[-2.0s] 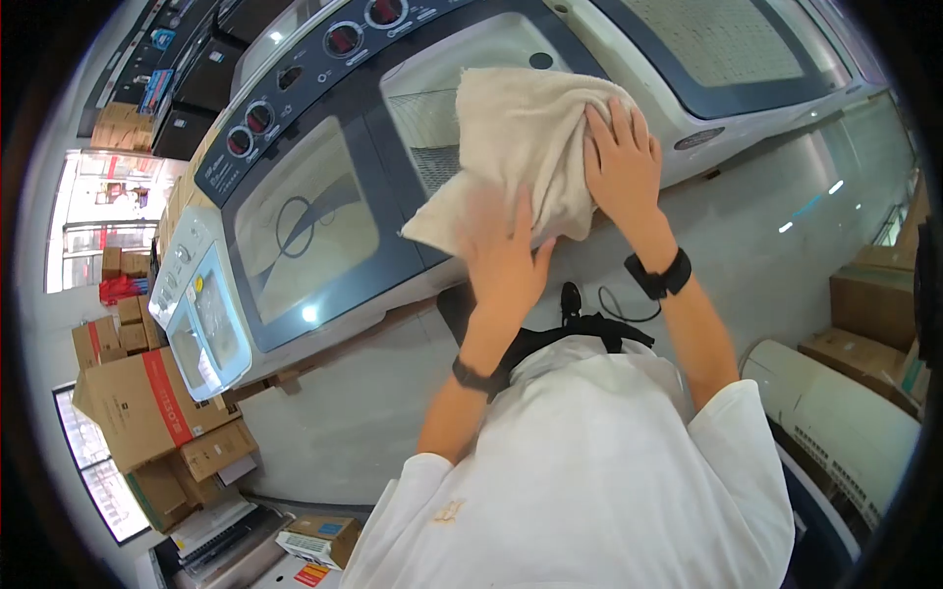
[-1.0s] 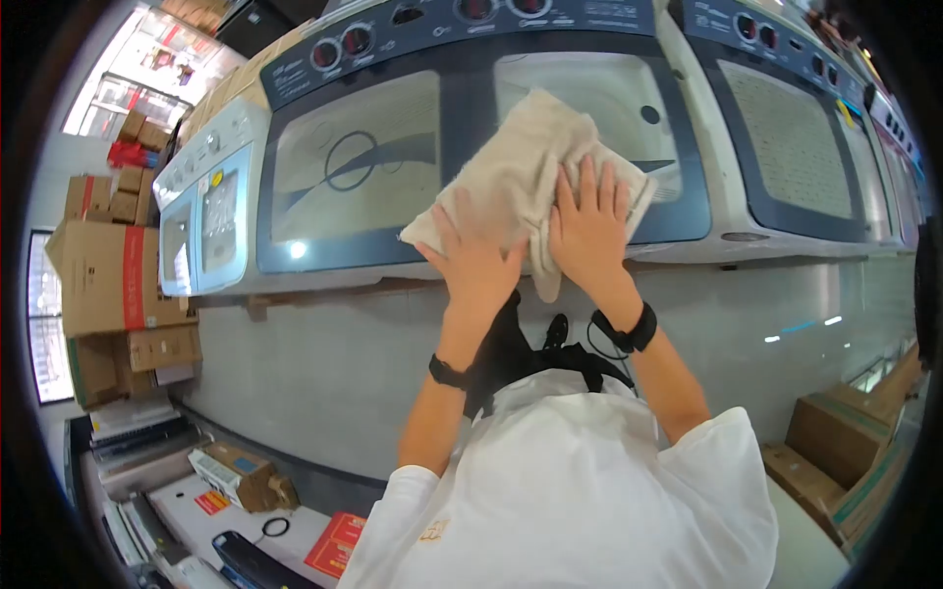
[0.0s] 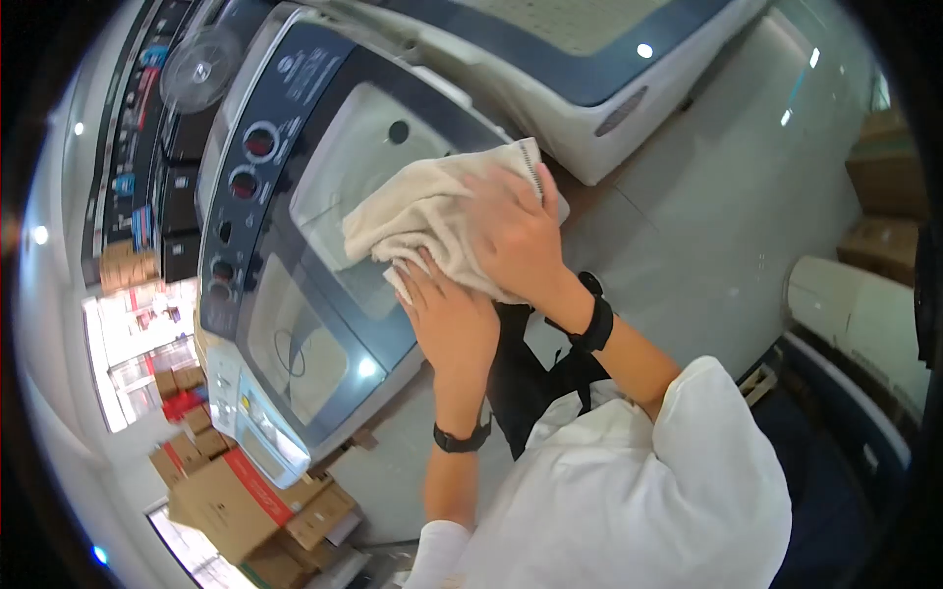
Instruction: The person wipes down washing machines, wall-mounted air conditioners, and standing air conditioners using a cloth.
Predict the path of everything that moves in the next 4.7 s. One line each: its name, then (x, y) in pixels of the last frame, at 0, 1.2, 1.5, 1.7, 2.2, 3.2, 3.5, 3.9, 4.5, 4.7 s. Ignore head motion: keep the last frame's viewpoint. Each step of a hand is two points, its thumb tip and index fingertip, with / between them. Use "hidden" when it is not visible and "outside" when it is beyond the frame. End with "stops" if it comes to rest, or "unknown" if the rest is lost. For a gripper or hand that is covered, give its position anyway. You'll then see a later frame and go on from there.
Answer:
beige cleaning cloth: (439, 215) (602, 27) (600, 19) outside outside outside outside outside outside outside
left hand: (471, 288)/(422, 250) (602, 91)/(554, 49) (555, 51)/(522, 16) (526, 24)/outside outside outside outside outside outside outside
right hand: (478, 223)/(467, 204) (652, 36)/(646, 13) outside outside outside outside outside outside outside outside

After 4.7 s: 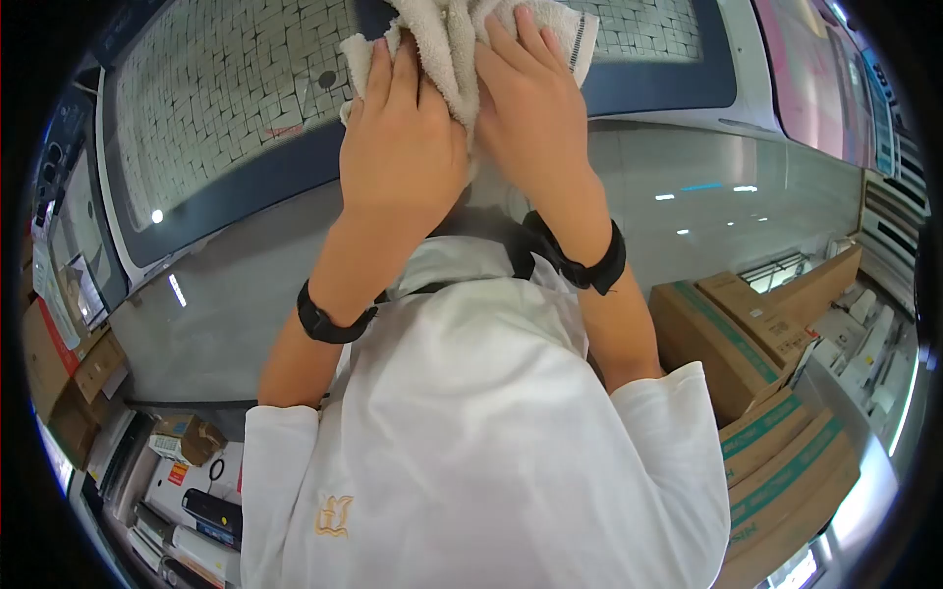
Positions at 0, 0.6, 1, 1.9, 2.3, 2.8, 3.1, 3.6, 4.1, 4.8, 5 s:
beige cleaning cloth: (457, 52) (431, 47) (465, 83) (512, 61) (596, 47) (604, 86) (571, 73) (254, 133) (168, 189) (139, 209) (137, 206)
left hand: (443, 115)/(431, 54) (407, 84)/(378, 37) (398, 122)/(373, 71) (472, 109)/(451, 44) (542, 26)/outside (552, 30)/outside (518, 92)/(514, 32) (219, 179)/(208, 143) (132, 217)/(128, 193) (123, 233)/(119, 211) (118, 219)/(110, 193)
right hand: (480, 77)/(481, 59) (466, 74)/(466, 36) (541, 83)/(537, 46) (582, 79)/(573, 36) (678, 12)/outside (715, 34)/(712, 20) (638, 37)/(649, 9) (289, 107)/(305, 37) (172, 178)/(161, 128) (157, 210)/(153, 169) (152, 186)/(141, 161)

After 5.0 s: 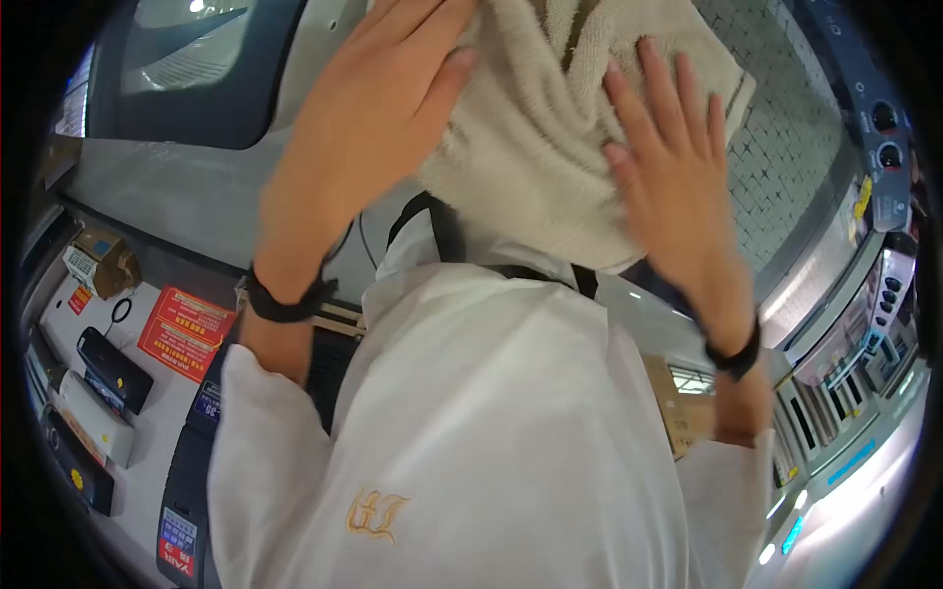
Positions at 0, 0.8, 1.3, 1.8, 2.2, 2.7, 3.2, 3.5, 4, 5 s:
beige cleaning cloth: (560, 118) (726, 163) (767, 269) (771, 325) (794, 338) (817, 406) (800, 362) (789, 371) (806, 376) (826, 380)
left hand: (474, 59)/outside (725, 103)/(725, 69) (790, 242)/(799, 220) (779, 317)/(786, 300) (772, 337)/(783, 327) (825, 395)/(837, 383) (811, 362)/(824, 350) (804, 370)/(813, 361) (790, 378)/(810, 371) (814, 378)/(823, 376)
right hand: (612, 136)/(612, 60) (771, 167)/(780, 131) (798, 281)/(818, 261) (776, 338)/(789, 331) (772, 357)/(779, 353) (824, 422)/(835, 418) (809, 371)/(819, 364) (806, 377)/(815, 371) (803, 380)/(811, 379) (817, 388)/(820, 386)

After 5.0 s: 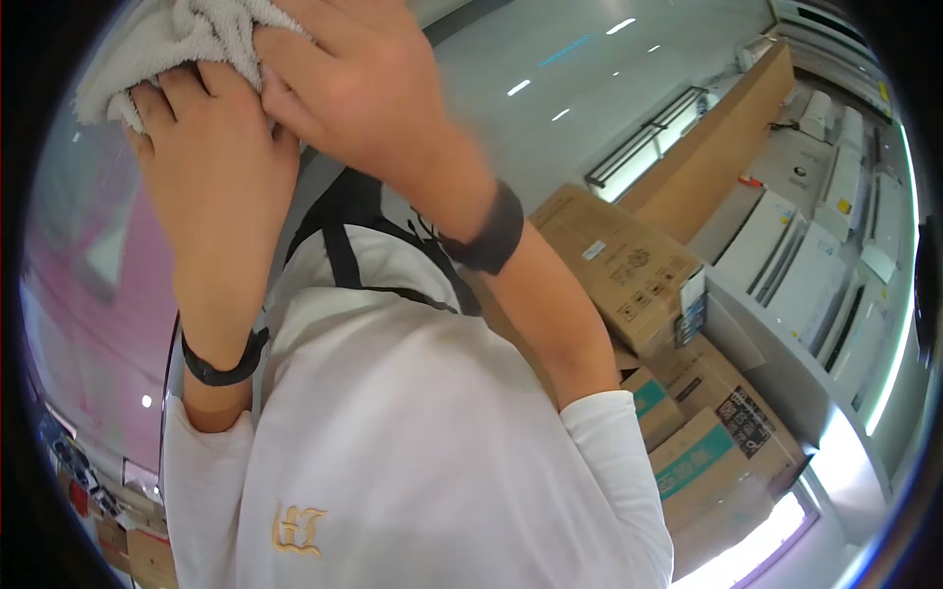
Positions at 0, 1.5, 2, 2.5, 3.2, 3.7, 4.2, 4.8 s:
beige cleaning cloth: (192, 41) outside hidden hidden hidden hidden hidden hidden

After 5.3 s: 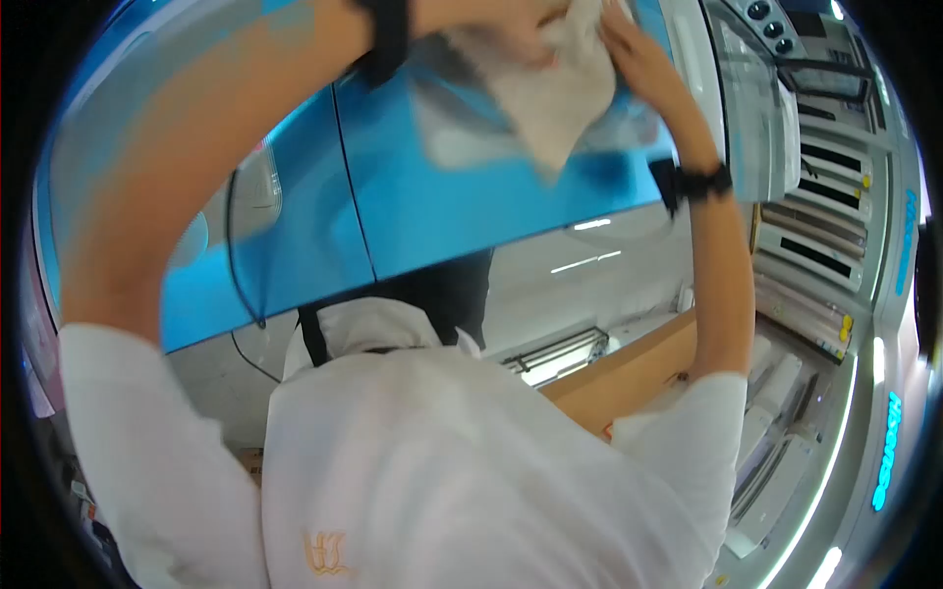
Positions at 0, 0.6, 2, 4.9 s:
beige cleaning cloth: (553, 81) (624, 89) (514, 93) hidden
left hand: (550, 67)/(556, 2) (616, 90)/(640, 28) (490, 93)/(537, 37) unknown
right hand: (607, 37)/(591, 11) (657, 79)/(648, 52) (604, 174)/(574, 129) unknown

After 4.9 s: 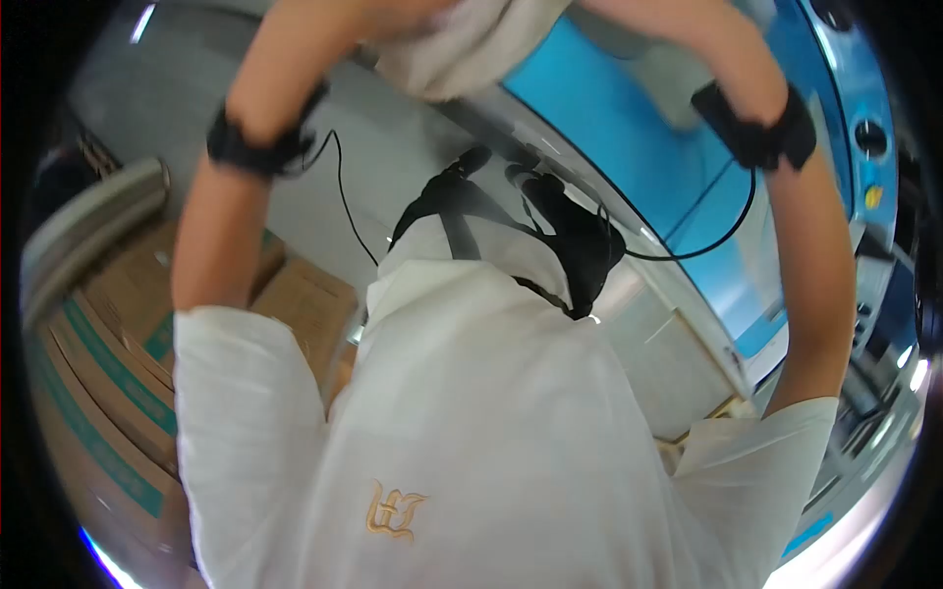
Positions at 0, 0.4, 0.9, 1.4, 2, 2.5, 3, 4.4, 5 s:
beige cleaning cloth: hidden (685, 134) (746, 296) (759, 324) (766, 325) (755, 321) (763, 339) (794, 403) (788, 386)

